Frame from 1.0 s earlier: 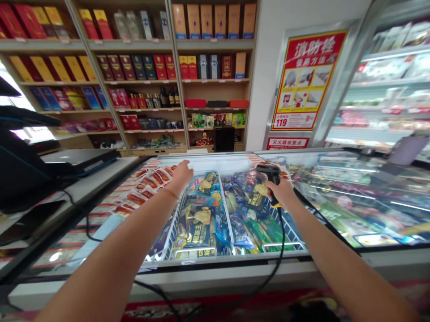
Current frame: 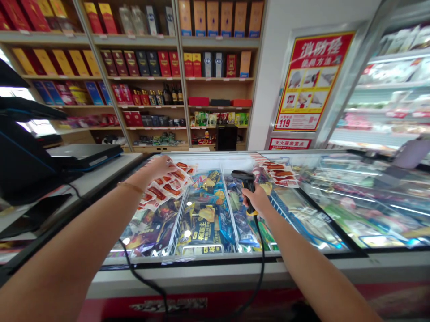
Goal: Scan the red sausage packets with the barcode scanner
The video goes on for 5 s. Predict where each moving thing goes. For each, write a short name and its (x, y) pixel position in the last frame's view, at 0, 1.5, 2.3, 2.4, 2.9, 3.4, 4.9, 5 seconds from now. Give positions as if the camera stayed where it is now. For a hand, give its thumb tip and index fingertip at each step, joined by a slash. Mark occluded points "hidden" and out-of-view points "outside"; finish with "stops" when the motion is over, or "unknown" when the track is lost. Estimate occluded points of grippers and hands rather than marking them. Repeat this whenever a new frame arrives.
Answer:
black and yellow barcode scanner: (247, 184) (236, 191) (237, 190) (242, 188) (303, 168) (312, 169) (257, 183) (257, 183)
red sausage packet: hidden (211, 174) (213, 175) (214, 177) (254, 158) hidden hidden hidden
right hand: (242, 191)/(246, 190) (231, 201)/(236, 201) (232, 201)/(236, 200) (238, 196)/(242, 195) (294, 171)/(300, 171) (302, 172)/(307, 172) (251, 187)/(256, 186) (251, 187)/(255, 186)

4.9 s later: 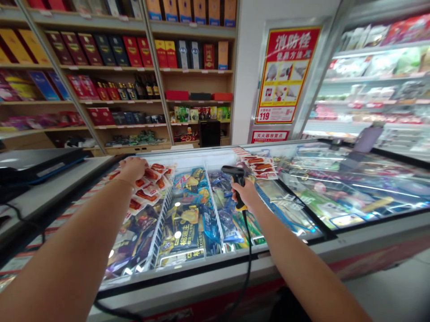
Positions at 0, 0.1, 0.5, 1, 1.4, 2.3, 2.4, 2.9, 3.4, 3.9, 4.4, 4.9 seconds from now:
black and yellow barcode scanner: (237, 180) (237, 179) (233, 181) (228, 187) (226, 189) (228, 189) (234, 185) (292, 168) (270, 171) (225, 176) (233, 176) (230, 178)
red sausage packet: hidden hidden (170, 155) (206, 174) (204, 174) (206, 175) (209, 175) (255, 157) hidden hidden hidden hidden
red sausage packet: hidden hidden hidden hidden hidden hidden hidden hidden hidden (161, 170) (184, 180) (206, 189)
right hand: (231, 185)/(236, 183) (231, 185)/(235, 183) (228, 188)/(232, 186) (224, 195)/(228, 194) (222, 199)/(226, 197) (224, 198)/(227, 197) (229, 191)/(233, 190) (283, 171)/(288, 171) (261, 174)/(266, 174) (218, 181)/(222, 179) (226, 180)/(230, 178) (223, 183)/(227, 181)

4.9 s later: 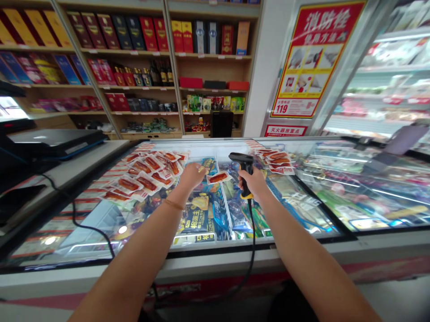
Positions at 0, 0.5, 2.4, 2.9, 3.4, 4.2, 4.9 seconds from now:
black and yellow barcode scanner: (245, 167) (237, 173) (227, 179) (234, 174) (306, 158) (298, 159) (241, 170)
red sausage packet: (218, 178) (220, 177) hidden (207, 162) (249, 146) hidden hidden
left hand: (207, 170)/(203, 169) (210, 181)/(209, 181) unknown
right hand: (237, 172)/(241, 171) (231, 179)/(236, 178) (222, 189)/(226, 188) (228, 181)/(232, 180) (294, 162)/(300, 163) (288, 164)/(293, 164) (234, 176)/(239, 174)

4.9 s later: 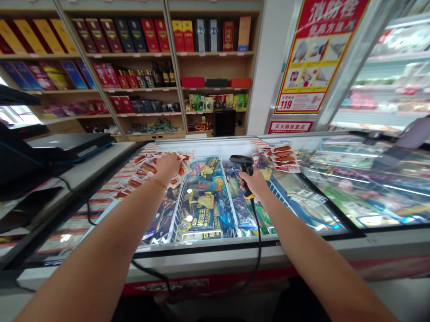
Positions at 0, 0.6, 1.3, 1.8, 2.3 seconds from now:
black and yellow barcode scanner: (245, 169) (258, 165) (250, 171) stops
red sausage packet: (180, 165) (196, 175) (218, 188) (221, 173) (220, 173)
left hand: (177, 162)/(175, 161) (224, 172)/(222, 175) (212, 195)/(206, 190) (214, 178)/(209, 169) (213, 180)/(215, 169)
right hand: (239, 175)/(243, 173) (249, 169)/(255, 168) (243, 176)/(248, 175) stops

